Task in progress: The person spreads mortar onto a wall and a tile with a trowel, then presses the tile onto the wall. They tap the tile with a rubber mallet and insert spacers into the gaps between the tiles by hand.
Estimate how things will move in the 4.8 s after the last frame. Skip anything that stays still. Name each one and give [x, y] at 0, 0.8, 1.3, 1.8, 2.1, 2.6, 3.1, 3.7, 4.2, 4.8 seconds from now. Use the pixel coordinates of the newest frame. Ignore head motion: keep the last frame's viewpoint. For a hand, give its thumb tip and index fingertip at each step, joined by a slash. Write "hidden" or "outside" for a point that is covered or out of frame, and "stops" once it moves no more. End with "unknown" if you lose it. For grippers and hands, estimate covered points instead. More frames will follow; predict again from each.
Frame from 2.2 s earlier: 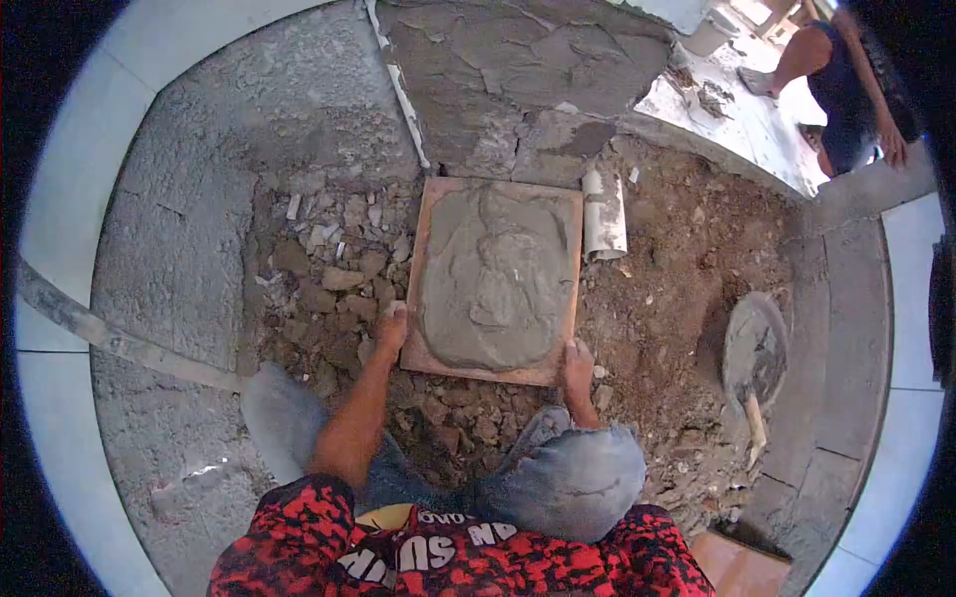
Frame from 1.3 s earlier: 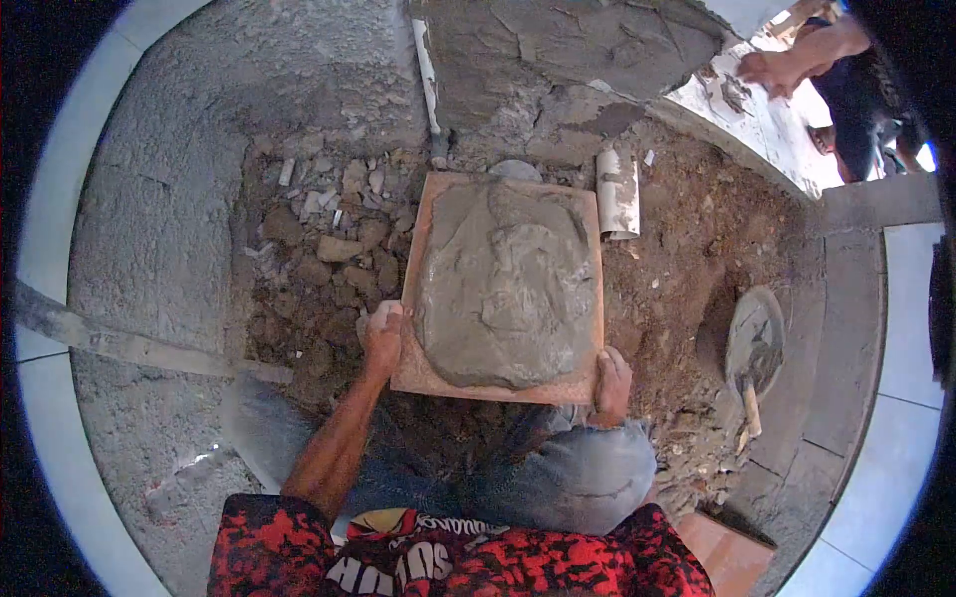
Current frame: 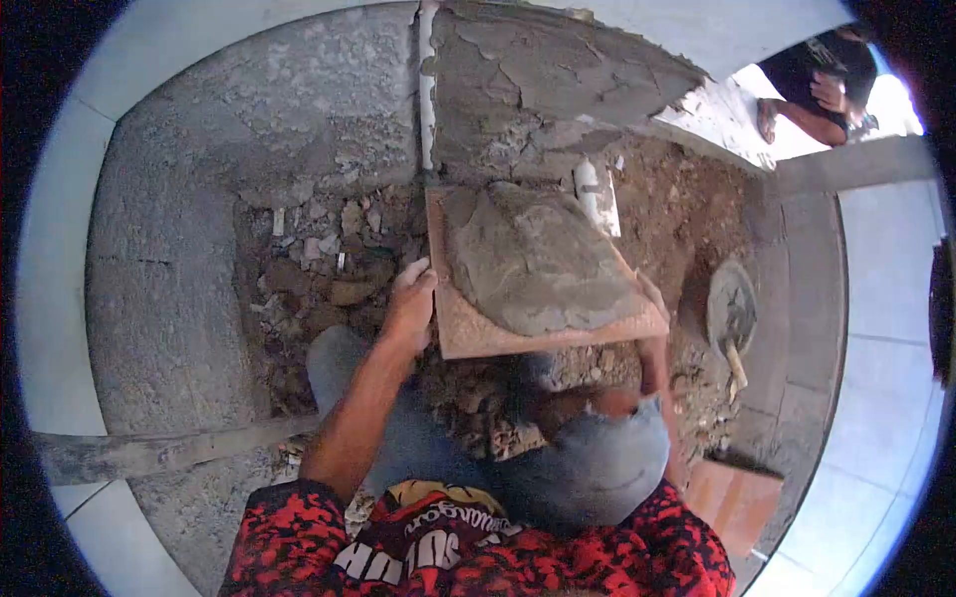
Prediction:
large square ceramic tile: [535, 269] [539, 239] [591, 197] [584, 97] [564, 92] [561, 85] [556, 86] [569, 82] [576, 81] [545, 99]
left hand: [432, 269]/[436, 260] [447, 219]/[462, 222] [444, 167]/[475, 163] [459, 89]/[471, 86] [440, 95]/[460, 89] [439, 81]/[459, 72] [444, 69]/[454, 90] [468, 74]/[450, 98] [581, 45]/[498, 90] [580, 54]/[487, 91]
right hand: [638, 299]/[638, 277] [643, 274]/[641, 265] [709, 213]/[711, 204] [682, 111]/[697, 115] [666, 101]/[680, 97] [668, 98]/[693, 108] [662, 98]/[692, 108] [659, 99]/[681, 105] [659, 132]/[663, 138] [535, 160]/[522, 161]

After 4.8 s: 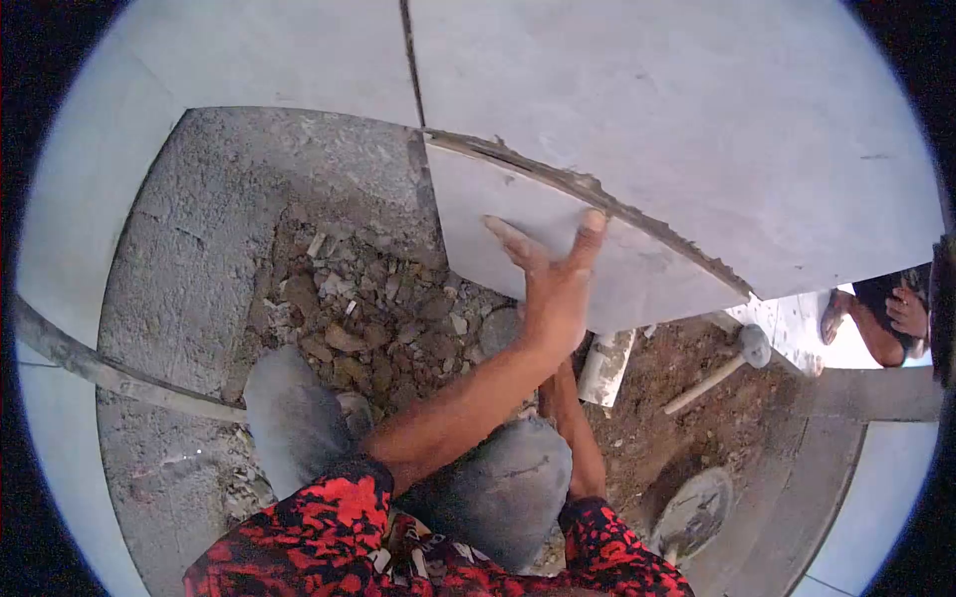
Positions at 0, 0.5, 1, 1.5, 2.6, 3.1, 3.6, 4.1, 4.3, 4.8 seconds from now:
large square ceramic tile: [575, 246] [571, 250] [552, 257] [548, 270] [554, 251] [555, 251] [564, 252] [562, 251] [561, 254] [577, 254]
rubber mallet with wooden handle: [732, 364] [732, 364] [732, 364] [732, 364] [739, 366] [677, 421] [661, 373] [680, 374] [656, 352] [597, 313]
left hand: [592, 224]/[491, 229] [596, 225]/[497, 218] [500, 256]/[473, 253] [514, 291]/[521, 294] [505, 280]/[515, 285] [512, 284]/[519, 289] [517, 283]/[521, 285] [510, 281]/[521, 288] [508, 283]/[520, 284] [514, 285]/[525, 292]
right hand: [556, 300]/[544, 294] [558, 317]/[549, 313] [554, 298]/[542, 294] [548, 299]/[540, 291] [702, 375]/[711, 386] [684, 455]/[715, 438] [709, 406]/[737, 370] [751, 403]/[775, 370] [734, 389]/[753, 351] [688, 352]/[697, 312]

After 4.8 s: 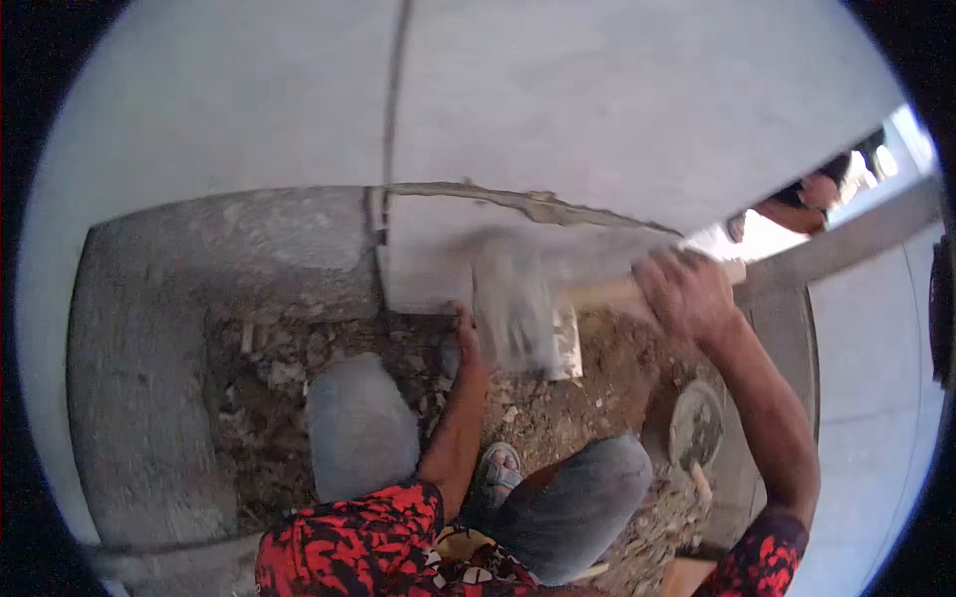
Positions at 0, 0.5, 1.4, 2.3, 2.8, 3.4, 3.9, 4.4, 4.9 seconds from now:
rubber mallet with wooden handle: [565, 297] [599, 327] [611, 389] [632, 392] stops
thin metal nail spacer: hidden hidden hidden hidden [672, 227] [504, 340] [482, 323] [483, 328] [493, 322]
left hand: [458, 305]/[465, 308] [453, 305]/[464, 308] [447, 297]/[461, 294] [451, 296]/[459, 306] [438, 300]/[464, 305] [467, 310]/[467, 300] [467, 313]/[468, 312] stops
right hand: [645, 297]/[641, 265] [665, 312]/[664, 277] [612, 426]/[629, 429] [652, 226]/[653, 226] [668, 233]/[672, 228] [506, 338]/[505, 340] [487, 327]/[486, 325] [490, 332]/[492, 330] [494, 338]/[491, 336]

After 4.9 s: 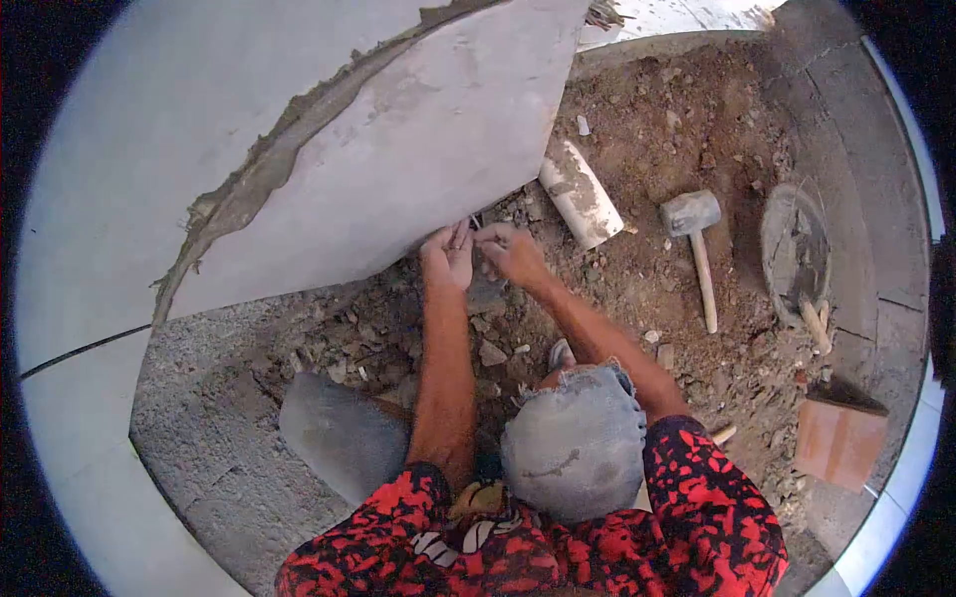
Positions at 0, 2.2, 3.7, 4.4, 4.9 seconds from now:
large square ceramic tile: [403, 167] [382, 180] stops
small metal hammer with wooden handle: [721, 436] [690, 479] [440, 336] [435, 334] [431, 345]
right hand: [484, 244]/[483, 241] [701, 474]/[702, 462] [548, 264]/[541, 255] [546, 281]/[533, 266] [533, 276]/[517, 273]

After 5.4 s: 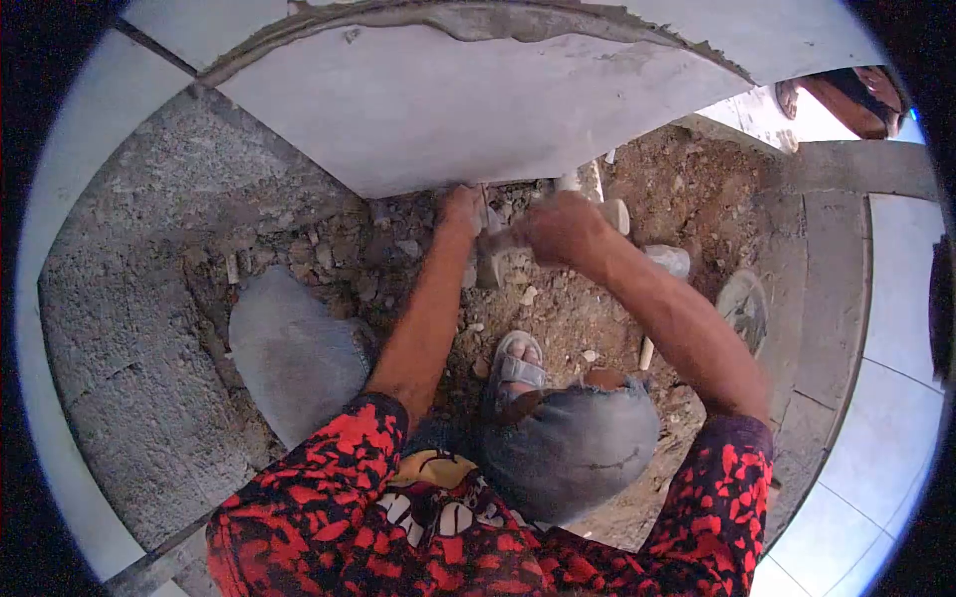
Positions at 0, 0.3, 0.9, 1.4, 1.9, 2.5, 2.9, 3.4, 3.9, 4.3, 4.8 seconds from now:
small metal hammer with wooden handle: [511, 240] [515, 240] [513, 240] [532, 260] [516, 237] [519, 262] [511, 231] [515, 243] [515, 268] [511, 224] [514, 266]
right hand: [549, 249]/[531, 239] [546, 252]/[547, 241] [551, 252]/[552, 243] [582, 271]/[564, 251] [562, 252]/[550, 242] [563, 256]/[557, 245] [557, 248]/[548, 232] [555, 249]/[547, 240] [556, 255]/[549, 242] [553, 240]/[552, 217] [563, 255]/[554, 239]

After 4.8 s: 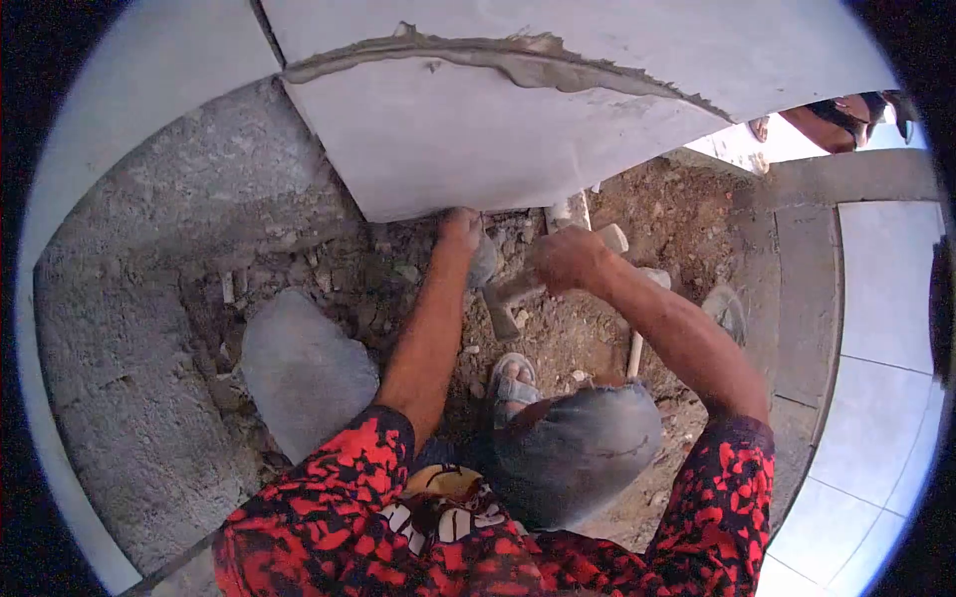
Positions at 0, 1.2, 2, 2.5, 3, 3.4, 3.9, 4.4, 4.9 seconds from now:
small metal hammer with wooden handle: [520, 287] [518, 243] [520, 250] [587, 281] [590, 325] [590, 351] [590, 363] stops
left hand: [468, 201]/[465, 190] [464, 202]/[464, 200] [466, 198]/[466, 192] [449, 217]/[448, 214] [745, 323]/[724, 346] [534, 319]/[533, 313] [449, 346]/[449, 313] [460, 351]/[451, 318] [471, 347]/[486, 312]
right hand: [560, 277]/[551, 263] [559, 265]/[558, 250] [565, 260]/[553, 245] [627, 304]/[615, 276] [586, 390]/[600, 372] [611, 356]/[619, 344] [676, 110]/[676, 106] [687, 122]/[684, 123] [697, 110]/[699, 109]

